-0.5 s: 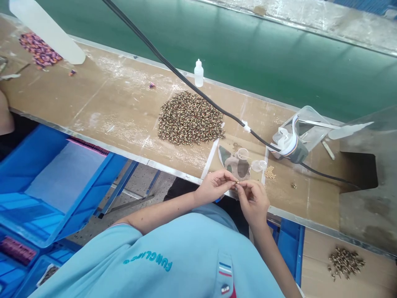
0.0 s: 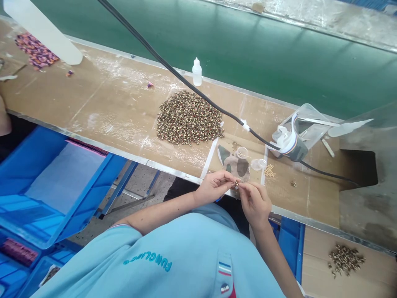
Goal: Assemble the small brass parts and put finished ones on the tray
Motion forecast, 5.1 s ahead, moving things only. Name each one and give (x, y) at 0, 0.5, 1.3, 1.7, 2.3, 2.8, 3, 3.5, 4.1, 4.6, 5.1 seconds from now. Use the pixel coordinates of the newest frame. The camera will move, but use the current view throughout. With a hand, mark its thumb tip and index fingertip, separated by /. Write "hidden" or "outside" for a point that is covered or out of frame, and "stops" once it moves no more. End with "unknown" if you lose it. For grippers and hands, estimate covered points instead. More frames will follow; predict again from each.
small brass part: (236, 184) (235, 181) (226, 173) (215, 160) (216, 155) (217, 154) (217, 154) (217, 154) (217, 156) (216, 153) (214, 155)
camouflage cloth scrap: (234, 163) (234, 163) (234, 163) (230, 159) (223, 156) (224, 154) stops
left hand: (238, 184)/(235, 183) (234, 183)/(234, 182) (224, 174)/(227, 175) (210, 161)/(213, 161) (210, 157)/(214, 159) (212, 156)/(216, 157) (212, 155)/(216, 157) (212, 155)/(215, 157) (212, 157)/(217, 158) (212, 155)/(212, 154) (215, 154)/(210, 151)
right hand: (241, 188)/(237, 185) (246, 185)/(244, 183) (247, 182)/(242, 175) (227, 173)/(227, 164) (225, 158)/(221, 152) (225, 159)/(219, 153) (226, 159)/(219, 155) (225, 160)/(218, 154) (226, 161)/(217, 155) (226, 160)/(219, 154) (222, 158)/(221, 152)

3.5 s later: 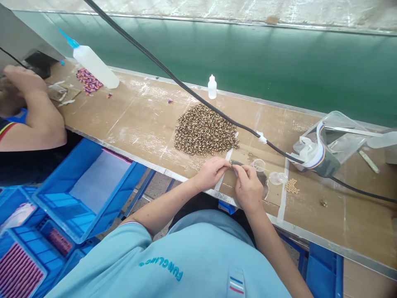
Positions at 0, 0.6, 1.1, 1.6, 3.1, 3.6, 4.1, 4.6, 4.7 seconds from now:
small brass part: (231, 166) (232, 167) (231, 165) (229, 166) (233, 181) (239, 191) (243, 194) (261, 200) (280, 198)
camouflage cloth scrap: (239, 166) (239, 166) (240, 166) (238, 164) (249, 176) stops
left hand: (227, 167)/(230, 169) (227, 168)/(232, 170) (227, 166)/(227, 165) (230, 166)/(224, 162) (228, 184)/(232, 184) (234, 198)/(237, 197) (237, 199)/(240, 202) (248, 200)/(248, 199) (249, 200)/(249, 198)
right hand: (241, 172)/(233, 165) (242, 173)/(232, 166) (242, 172)/(234, 165) (237, 170)/(237, 163) (238, 184)/(236, 182) (243, 195)/(241, 193) (247, 198)/(243, 196) (266, 203)/(260, 196) (279, 203)/(273, 197)

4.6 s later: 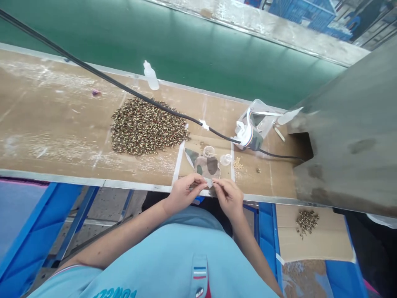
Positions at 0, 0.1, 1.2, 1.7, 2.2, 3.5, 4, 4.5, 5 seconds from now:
small brass part: (213, 182) (227, 175) hidden (258, 171) stops
left hand: (204, 185)/(204, 184) (204, 185)/(205, 184) (204, 186)/(206, 187) (214, 180)/(215, 179) (213, 181)/(212, 183) (207, 181)/(210, 186) (208, 181)/(212, 183) (155, 155)/(161, 152) (159, 159)/(164, 159)
right hand: (218, 183)/(213, 179) (228, 179)/(224, 176) (241, 168)/(239, 170) (220, 179)/(217, 181) (215, 180)/(213, 182) (213, 181)/(212, 184) (215, 180)/(214, 181) (217, 174)/(218, 176) (227, 160)/(228, 161)

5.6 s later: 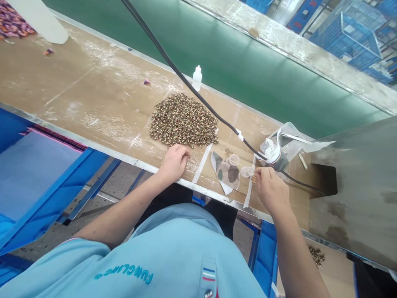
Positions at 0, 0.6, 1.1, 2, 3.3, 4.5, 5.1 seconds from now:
small brass part: hidden (188, 153) (196, 157) (231, 186) (232, 187) (231, 189) (232, 192)
left hand: (185, 155)/(189, 157) (186, 155)/(189, 157) (196, 159)/(198, 158) (233, 187)/(226, 183) (233, 188)/(225, 184) (230, 191)/(226, 188) (227, 191)/(226, 192)
right hand: (256, 172)/(256, 176) (257, 172)/(256, 175) (260, 174)/(259, 176) (236, 186)/(233, 189) (235, 193)/(230, 184) (231, 193)/(229, 189) (231, 195)/(228, 193)

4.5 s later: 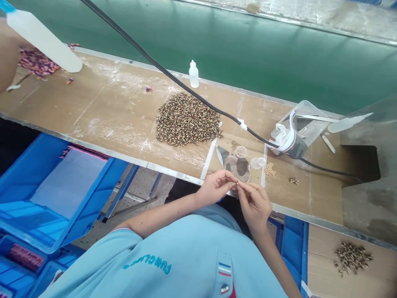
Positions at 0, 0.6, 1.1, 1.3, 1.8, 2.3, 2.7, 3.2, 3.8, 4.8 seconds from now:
small brass part: (237, 183) (238, 186) (287, 183) (287, 182) hidden hidden hidden (287, 181) stops
left hand: (239, 184)/(235, 182) (235, 185)/(235, 186) (239, 187)/(239, 184) (239, 187)/(238, 184) (237, 188)/(238, 185) (238, 187)/(238, 185) (239, 188)/(238, 186) (248, 184)/(245, 183) (246, 180)/(241, 186) (241, 181)/(241, 187)
right hand: (240, 187)/(238, 183) (241, 189)/(237, 187) (288, 184)/(286, 186) (287, 182)/(285, 184) (275, 178)/(272, 176) (275, 176)/(272, 178) (272, 177)/(270, 179) (247, 183)/(244, 184) (245, 182)/(243, 184) (244, 184)/(241, 185)

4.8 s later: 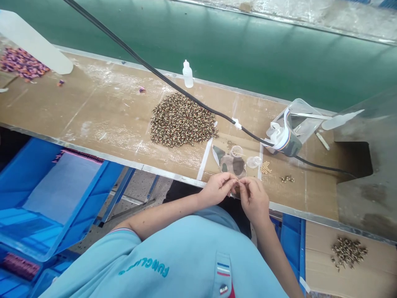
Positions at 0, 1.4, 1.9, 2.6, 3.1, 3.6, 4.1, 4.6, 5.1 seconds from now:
small brass part: hidden hidden (210, 155) (235, 174) (235, 174) (235, 174) (235, 173) stops
left hand: (238, 181)/(237, 186) (194, 146)/(197, 148) (208, 159)/(211, 161) (231, 177)/(236, 176) (231, 177)/(236, 177) (231, 177)/(236, 177) (231, 177)/(236, 177) (232, 178)/(233, 175) (233, 176)/(233, 174)
right hand: (241, 183)/(237, 185) (252, 180)/(251, 181) (261, 172)/(260, 175) (262, 161)/(263, 164) (261, 160)/(262, 164) (260, 160)/(262, 164) (263, 161)/(262, 164) (262, 161)/(262, 164) (265, 162)/(264, 165)

